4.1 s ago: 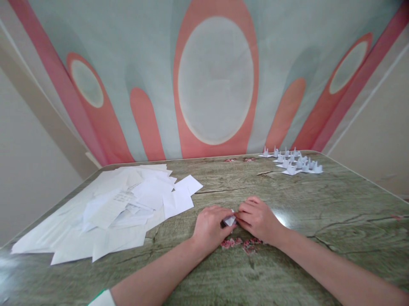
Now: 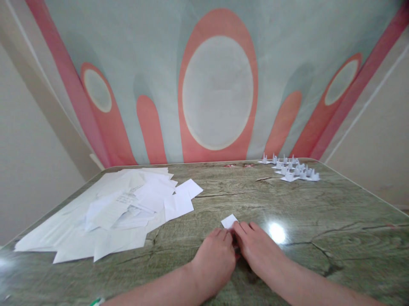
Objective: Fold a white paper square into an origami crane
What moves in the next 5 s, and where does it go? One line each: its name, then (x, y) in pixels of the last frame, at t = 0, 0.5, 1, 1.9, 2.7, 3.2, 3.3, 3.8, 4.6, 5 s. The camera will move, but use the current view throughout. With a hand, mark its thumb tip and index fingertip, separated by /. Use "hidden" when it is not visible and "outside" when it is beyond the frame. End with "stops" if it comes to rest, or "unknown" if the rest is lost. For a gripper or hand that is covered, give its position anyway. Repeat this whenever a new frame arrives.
left hand: (238, 257)/(234, 248) (227, 235)/(230, 229) (223, 224)/(227, 224) (220, 227)/(227, 220) (222, 221)/(225, 221) (222, 220)/(223, 221) (221, 221)/(224, 222) (221, 217)/(223, 219) (225, 224)/(224, 222) (223, 220)/(228, 220)
right hand: (242, 240)/(238, 240) (236, 233)/(235, 234) (230, 233)/(232, 233) (235, 227)/(232, 228) (234, 222)/(231, 223) (231, 218)/(229, 222) stops

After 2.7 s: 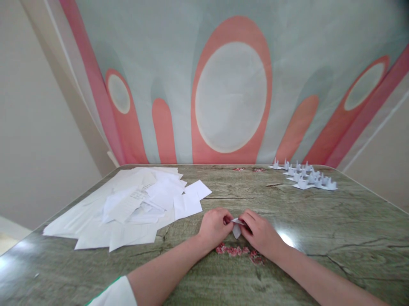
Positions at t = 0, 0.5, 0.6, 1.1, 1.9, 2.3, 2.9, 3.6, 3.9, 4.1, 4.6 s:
right hand: (243, 225)/(241, 226) (240, 221)/(238, 224) (241, 221)/(238, 224) (240, 220)/(239, 225) (240, 220)/(238, 225) (240, 219)/(240, 225) (239, 220)/(239, 225) (242, 222)/(241, 226) (239, 219)/(238, 223) (239, 219)/(237, 221) (240, 216)/(241, 223)

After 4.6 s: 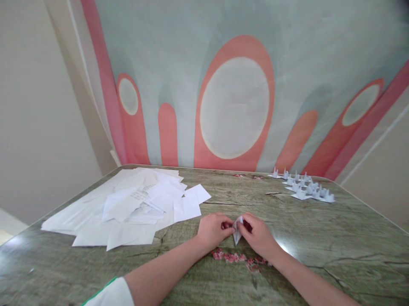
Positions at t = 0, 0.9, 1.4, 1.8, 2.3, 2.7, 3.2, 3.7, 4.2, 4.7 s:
right hand: (239, 222)/(240, 229) (240, 222)/(238, 228) (240, 223)/(237, 228) (237, 226)/(236, 226) (239, 223)/(237, 225) (239, 222)/(238, 229) (240, 227)/(233, 228) (240, 229)/(234, 228) stops

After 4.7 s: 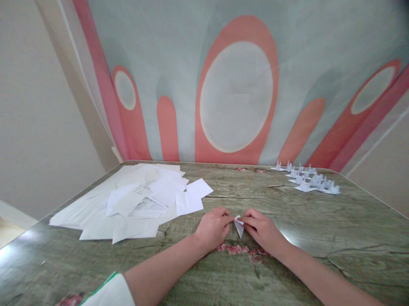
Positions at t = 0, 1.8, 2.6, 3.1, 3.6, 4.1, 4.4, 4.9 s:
left hand: (228, 225)/(237, 222) (246, 263)/(250, 263) unknown
right hand: (244, 223)/(235, 222) (251, 246)/(238, 235) (247, 232)/(235, 223) (241, 228)/(243, 220) (250, 221)/(246, 222) (248, 220)/(246, 221) (246, 221)/(243, 220) (246, 227)/(239, 219)

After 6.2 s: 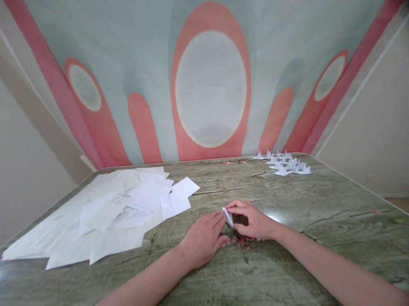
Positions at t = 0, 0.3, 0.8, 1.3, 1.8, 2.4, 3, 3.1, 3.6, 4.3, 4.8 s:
left hand: (229, 240)/(228, 219) (228, 240)/(228, 219) (228, 239)/(229, 219) (228, 239)/(229, 220) (232, 217)/(225, 215) (226, 215)/(226, 210) (225, 214)/(229, 209) (225, 214)/(228, 211) (225, 211)/(227, 206) (230, 211)/(227, 205) (229, 208)/(229, 204)
right hand: (238, 225)/(225, 217) (236, 225)/(224, 214) (232, 216)/(225, 215) (231, 210)/(229, 214) (233, 212)/(231, 216) (231, 212)/(233, 217) (231, 212)/(230, 215) (230, 212)/(230, 216) (230, 211)/(229, 214) (232, 208)/(231, 208) (235, 205)/(232, 207)

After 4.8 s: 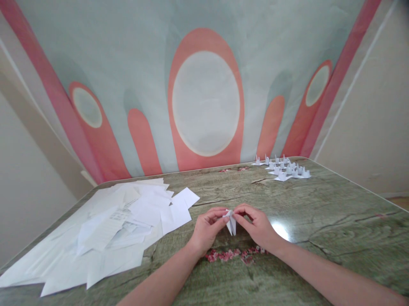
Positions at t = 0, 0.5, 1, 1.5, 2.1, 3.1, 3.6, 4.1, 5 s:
small white folded origami paper: (230, 223) (230, 222) (230, 222) (226, 217) (226, 216) (222, 213) stops
left hand: (229, 219)/(230, 215) (229, 219)/(229, 217) (233, 222)/(229, 215) (228, 217)/(224, 214) (227, 216)/(224, 213) (223, 211)/(218, 208) stops
right hand: (236, 216)/(233, 218) (233, 217)/(234, 219) (232, 218)/(234, 217) (228, 224)/(230, 223) (226, 225)/(230, 231) (228, 228)/(230, 233) (232, 219)/(229, 221) (233, 218)/(235, 213) (236, 213)/(234, 211)

